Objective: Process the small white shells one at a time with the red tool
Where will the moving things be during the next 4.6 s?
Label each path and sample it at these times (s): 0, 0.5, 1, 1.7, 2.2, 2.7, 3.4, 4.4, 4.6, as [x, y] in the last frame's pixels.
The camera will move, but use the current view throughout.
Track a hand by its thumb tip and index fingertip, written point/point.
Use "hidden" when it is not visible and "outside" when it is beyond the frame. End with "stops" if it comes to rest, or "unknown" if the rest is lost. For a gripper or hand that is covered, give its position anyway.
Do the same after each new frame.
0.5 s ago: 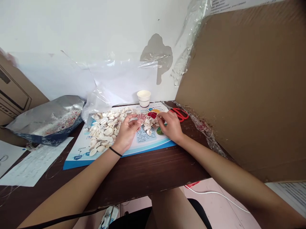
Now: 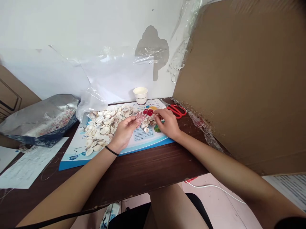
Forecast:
small red brush: [148, 113] [147, 114] [146, 117] [145, 118] [143, 119] [147, 116] [143, 119] [142, 122] [145, 117]
pinkish ribbed shell: [141, 116] [142, 119] [143, 121] [142, 121] [142, 122] [143, 120] [140, 123] [137, 119] [138, 119]
right hand: [155, 116]/[151, 116] [154, 117]/[151, 118] [153, 119]/[151, 122] [152, 120]/[150, 122] [151, 122]/[150, 124] [153, 120]/[152, 121] [150, 122]/[148, 123] [151, 122]/[148, 123] [152, 120]/[148, 120]

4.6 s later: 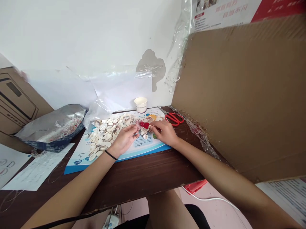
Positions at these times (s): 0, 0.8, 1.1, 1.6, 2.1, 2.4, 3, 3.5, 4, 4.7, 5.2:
small red brush: [144, 125] [143, 129] [143, 127] [148, 121] [150, 120] [151, 118] [166, 115] [147, 123] [146, 124] [147, 124] [145, 128]
right hand: [151, 128]/[148, 127] [151, 129]/[148, 127] [151, 128]/[148, 126] [154, 125]/[151, 124] [155, 125]/[152, 124] [155, 124]/[152, 123] [166, 118]/[169, 127] [152, 124]/[152, 128] [150, 127]/[150, 130] [152, 124]/[154, 128] [150, 127]/[152, 132]

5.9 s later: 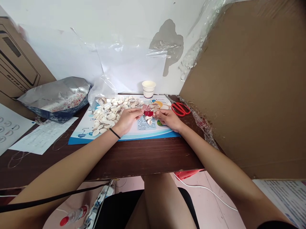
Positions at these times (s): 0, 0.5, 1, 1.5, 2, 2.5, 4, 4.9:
small red brush: [149, 113] [154, 106] [153, 107] [152, 108] [154, 106] [153, 111] [150, 113] [150, 114]
right hand: [155, 111]/[155, 118] [160, 105]/[160, 112] [159, 106]/[158, 114] [158, 107]/[158, 114] [160, 106]/[162, 112] [158, 108]/[162, 116] [156, 110]/[158, 118] [155, 112]/[156, 118]

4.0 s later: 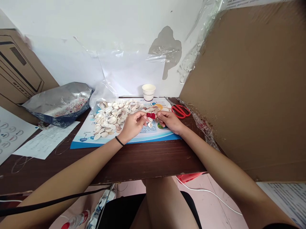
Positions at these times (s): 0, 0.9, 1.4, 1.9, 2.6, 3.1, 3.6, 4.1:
small red brush: [151, 116] [151, 117] [150, 116] [150, 116] [158, 113] [158, 107] [157, 108] [156, 110]
pinkish ribbed shell: [145, 116] [146, 116] [145, 117] [145, 117] [142, 114] [138, 120] [138, 120] hidden
small white shell: hidden hidden hidden hidden hidden hidden [127, 115] [141, 112]
left hand: [148, 116]/[147, 120] [149, 115]/[147, 119] [147, 115]/[146, 119] [149, 113]/[147, 119] [143, 113]/[145, 116] [125, 108]/[128, 108] [126, 114]/[128, 117] [132, 107]/[134, 108]
right hand: [157, 113]/[159, 120] [155, 115]/[157, 120] [156, 114]/[158, 121] [156, 114]/[157, 119] [160, 113]/[164, 118] [161, 109]/[165, 115] [161, 110]/[164, 115] [158, 112]/[159, 112]

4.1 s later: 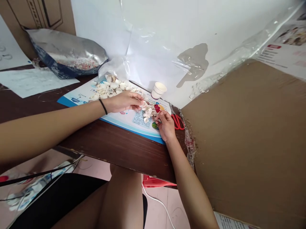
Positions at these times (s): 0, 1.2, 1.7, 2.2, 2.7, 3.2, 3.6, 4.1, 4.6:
small red brush: [157, 109] [148, 111] [150, 113] [150, 114] [150, 114] [147, 113] [147, 117] [150, 115] [152, 116]
small white shell: [143, 104] [145, 109] [146, 111] [146, 112] [147, 112] [145, 111] [146, 109] [147, 112] [148, 113]
left hand: [138, 95]/[139, 97] [144, 114]/[150, 107] [146, 116]/[151, 111] [147, 116]/[151, 112] [148, 113]/[151, 111] [148, 115]/[150, 111] [147, 110]/[149, 107] [148, 113]/[150, 110] [148, 114]/[150, 111]
right hand: [159, 111]/[159, 113] [152, 116]/[150, 115] [154, 116]/[153, 116] [154, 116]/[154, 118] [152, 116]/[153, 118] [151, 116]/[152, 119] stops

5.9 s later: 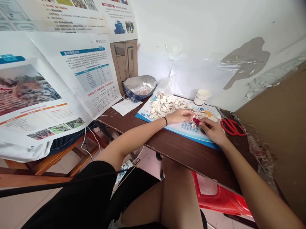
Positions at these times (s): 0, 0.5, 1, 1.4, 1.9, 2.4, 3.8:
small red brush: [197, 122] [197, 117] [199, 115] [195, 118] [191, 120] [196, 116] [199, 115]
small white shell: [193, 118] [193, 115] [193, 113] [192, 112] [192, 111] [191, 111] [193, 113]
left hand: [194, 119]/[197, 116] [195, 117]/[196, 115] [194, 114]/[194, 112] [194, 113]/[194, 112] [194, 112]/[194, 111] [193, 111]/[194, 109] [195, 114]/[196, 113]
right hand: [198, 122]/[197, 124] [200, 117]/[197, 121] [202, 117]/[198, 121] [198, 119]/[195, 125] [195, 120]/[194, 127] [197, 116]/[199, 125] [203, 116]/[198, 123]

